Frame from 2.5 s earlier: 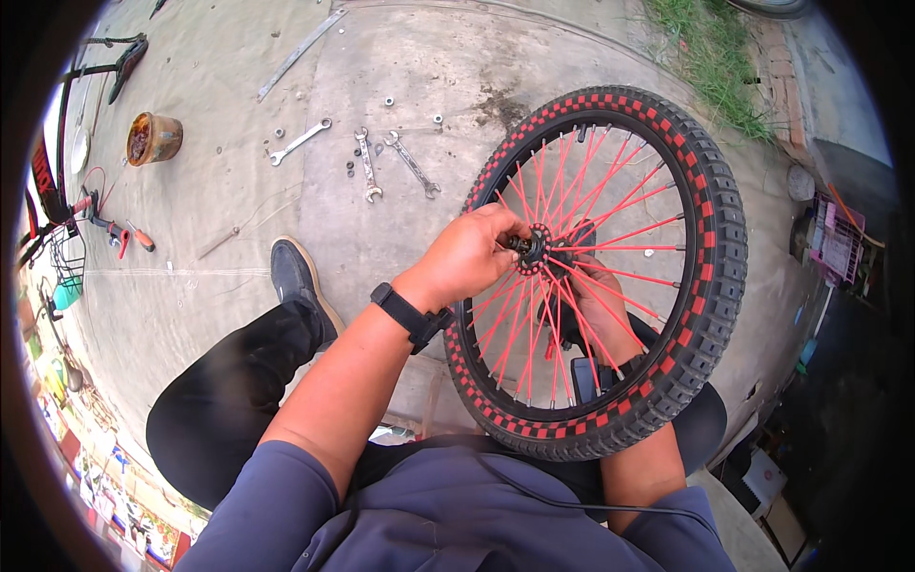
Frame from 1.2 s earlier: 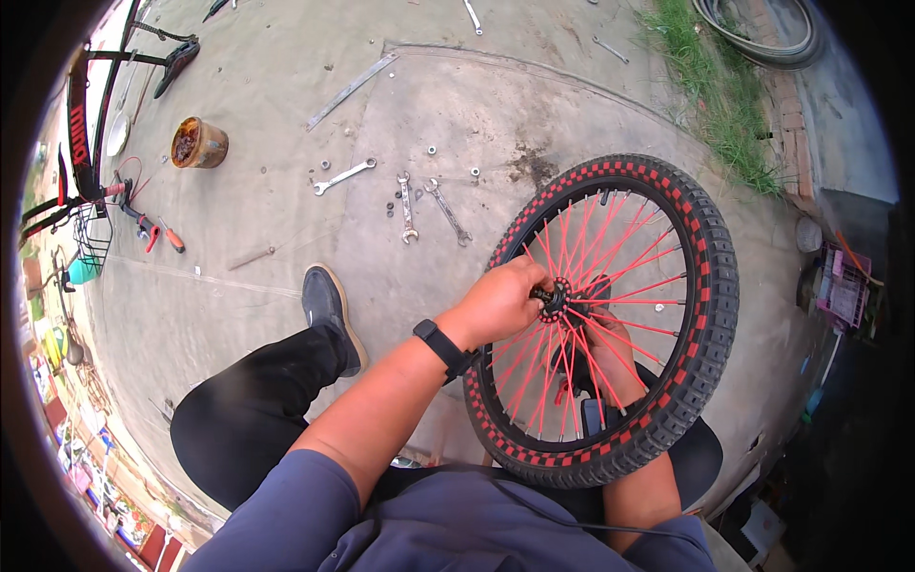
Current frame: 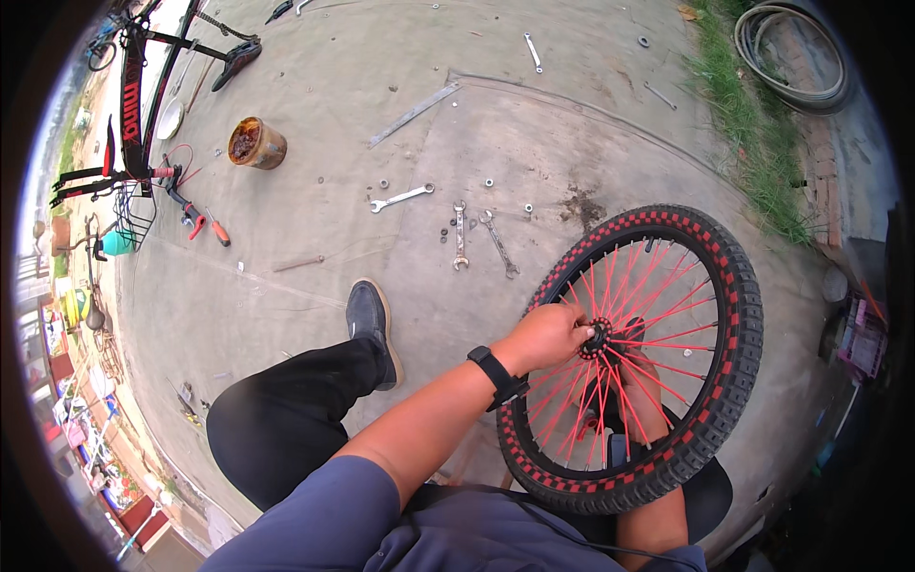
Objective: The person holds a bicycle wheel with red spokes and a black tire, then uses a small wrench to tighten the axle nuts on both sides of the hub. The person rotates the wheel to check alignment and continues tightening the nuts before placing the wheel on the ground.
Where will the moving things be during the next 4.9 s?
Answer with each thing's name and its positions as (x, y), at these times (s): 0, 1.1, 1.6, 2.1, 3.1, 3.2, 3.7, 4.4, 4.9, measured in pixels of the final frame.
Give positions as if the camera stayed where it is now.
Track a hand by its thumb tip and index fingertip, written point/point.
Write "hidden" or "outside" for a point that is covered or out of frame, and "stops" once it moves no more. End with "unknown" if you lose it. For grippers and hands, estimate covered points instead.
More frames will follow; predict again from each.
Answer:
left hand: (581, 337)/(582, 324) (593, 329)/(586, 321) (591, 338)/(592, 325) (589, 338)/(588, 323) (591, 333)/(586, 325) (598, 335)/(595, 324) (598, 330)/(588, 323) (604, 332)/(598, 324) (609, 330)/(602, 324)

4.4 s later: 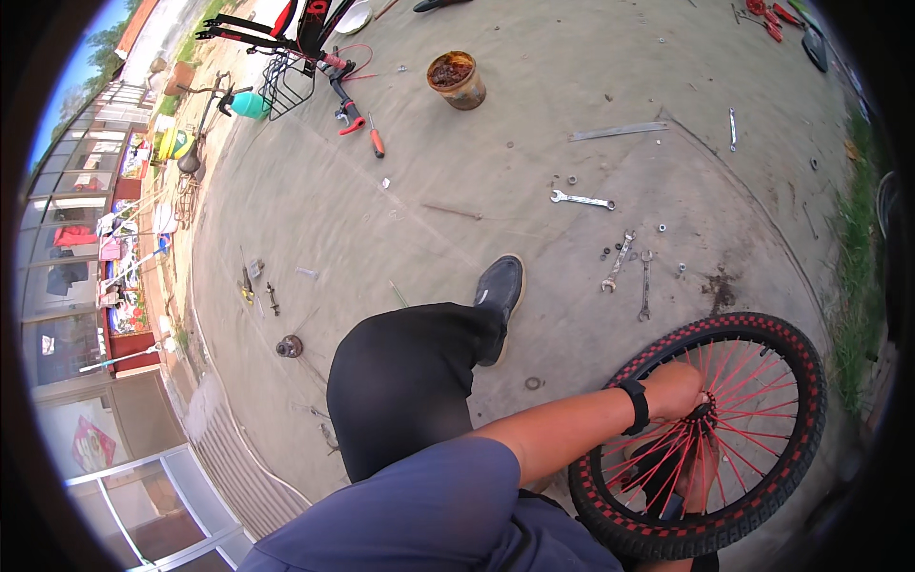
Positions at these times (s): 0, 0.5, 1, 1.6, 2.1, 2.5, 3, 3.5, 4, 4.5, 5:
left hand: (696, 403)/(693, 394) (700, 404)/(696, 396) (694, 403)/(691, 394) (690, 406)/(696, 392) (678, 403)/(673, 384) (686, 404)/(674, 391) (699, 394)/(677, 399) (695, 403)/(687, 394) (690, 398)/(689, 390) (691, 398)/(683, 388) (693, 396)/(694, 384)
right hand: (706, 437)/(702, 422) (699, 443)/(700, 426) (699, 438)/(692, 427) (702, 435)/(701, 422) (695, 414)/(697, 402) (696, 420)/(698, 409) (697, 434)/(698, 421) (696, 431)/(698, 418) (691, 434)/(696, 419) stops

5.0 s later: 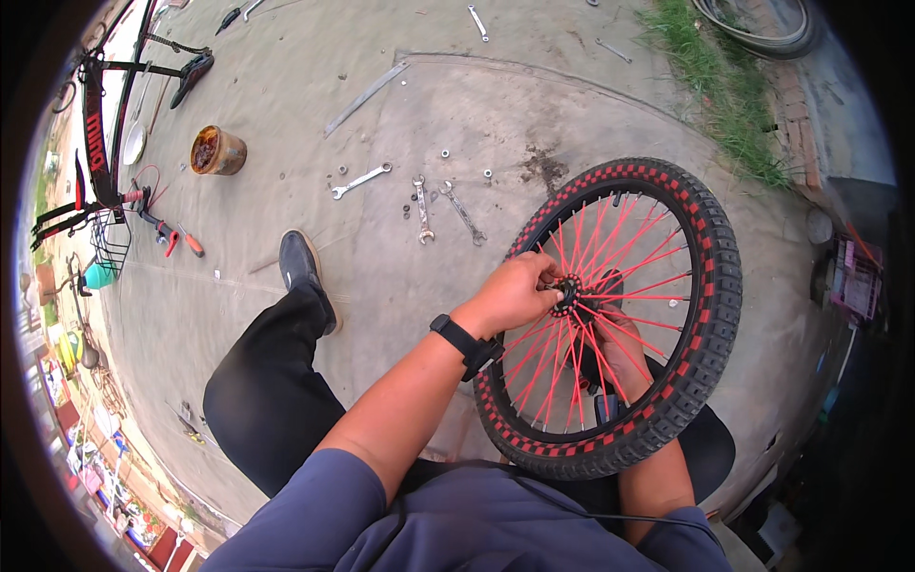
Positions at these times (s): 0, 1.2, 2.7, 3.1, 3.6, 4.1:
left hand: (559, 288)/(556, 275) (546, 299)/(551, 281) (545, 288)/(538, 288) stops

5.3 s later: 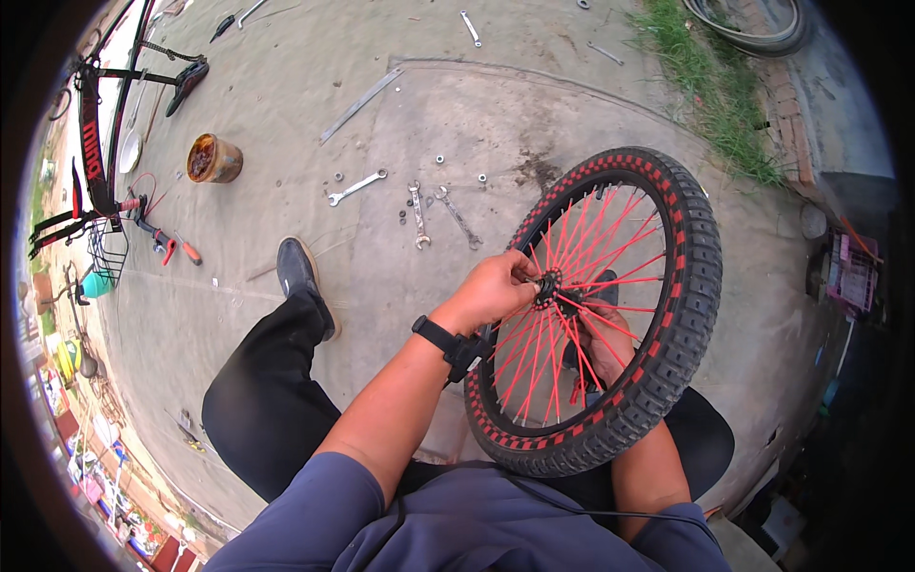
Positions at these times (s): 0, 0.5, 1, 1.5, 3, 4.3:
left hand: (537, 289)/(536, 281) (531, 289)/(532, 279) (530, 288)/(525, 283) (528, 288)/(523, 282) (525, 286)/(522, 279) (519, 282)/(517, 274)
right hand: (582, 310)/(580, 301) (578, 311)/(577, 302) (577, 310)/(572, 307) (575, 303)/(568, 307) (574, 305)/(567, 299) (561, 310)/(561, 301)

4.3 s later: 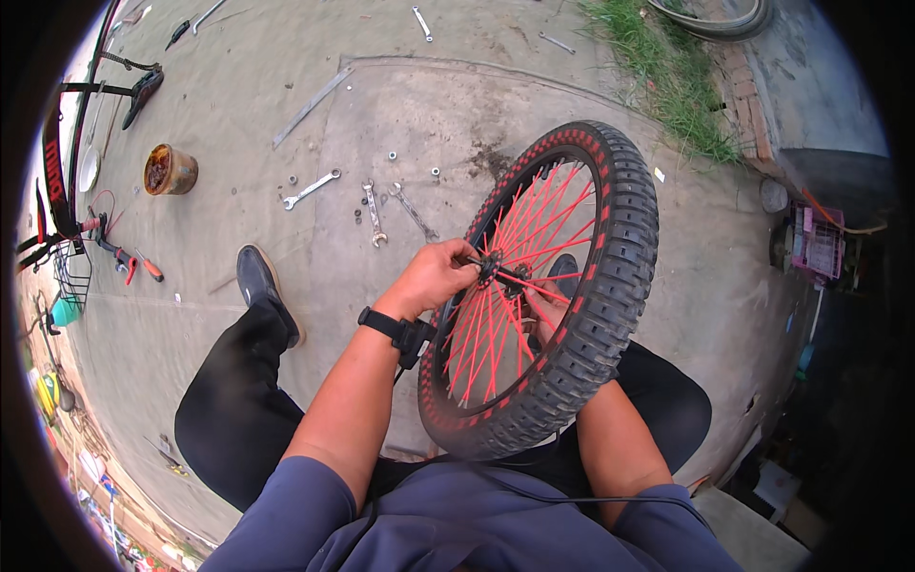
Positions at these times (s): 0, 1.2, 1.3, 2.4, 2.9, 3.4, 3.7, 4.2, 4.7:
right hand: (523, 297)/(523, 288) (538, 286)/(530, 288) (534, 288)/(529, 289) (533, 282)/(528, 275) (535, 291)/(530, 280) (532, 288)/(524, 284) (545, 283)/(528, 282) (547, 281)/(525, 282) (539, 279)/(527, 276)

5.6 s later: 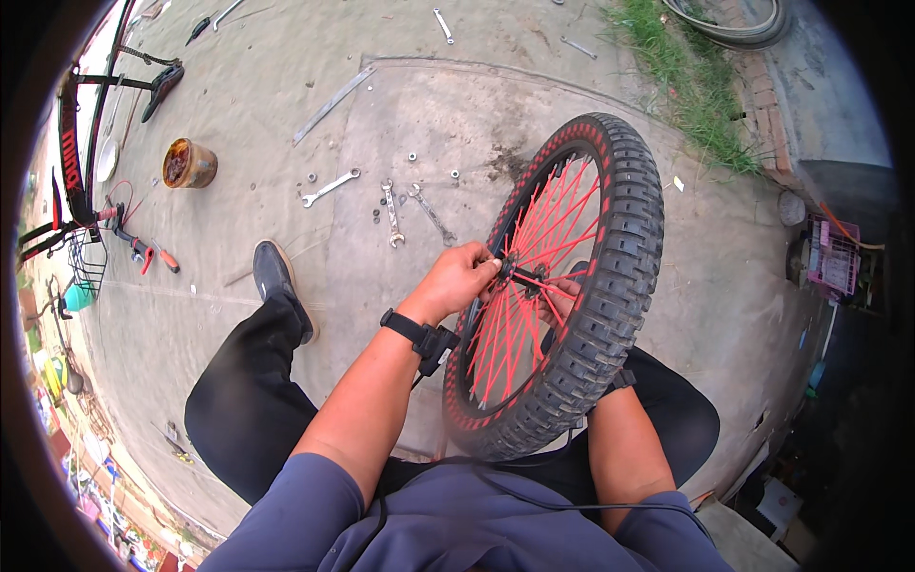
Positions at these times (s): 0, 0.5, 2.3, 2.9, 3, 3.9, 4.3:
bicycle wheel with red spokes and black tire: (548, 285) (545, 283) (497, 305) (489, 293) stops
left hand: (498, 262)/(494, 270) (496, 261)/(491, 273) (456, 318)/(350, 196) (462, 311)/(347, 209) (458, 309)/(342, 205) (458, 292)/(342, 171) (470, 291)/(341, 163)
right hand: (547, 295)/(543, 285) (552, 288)/(544, 280) (763, 266)/(762, 242) stops

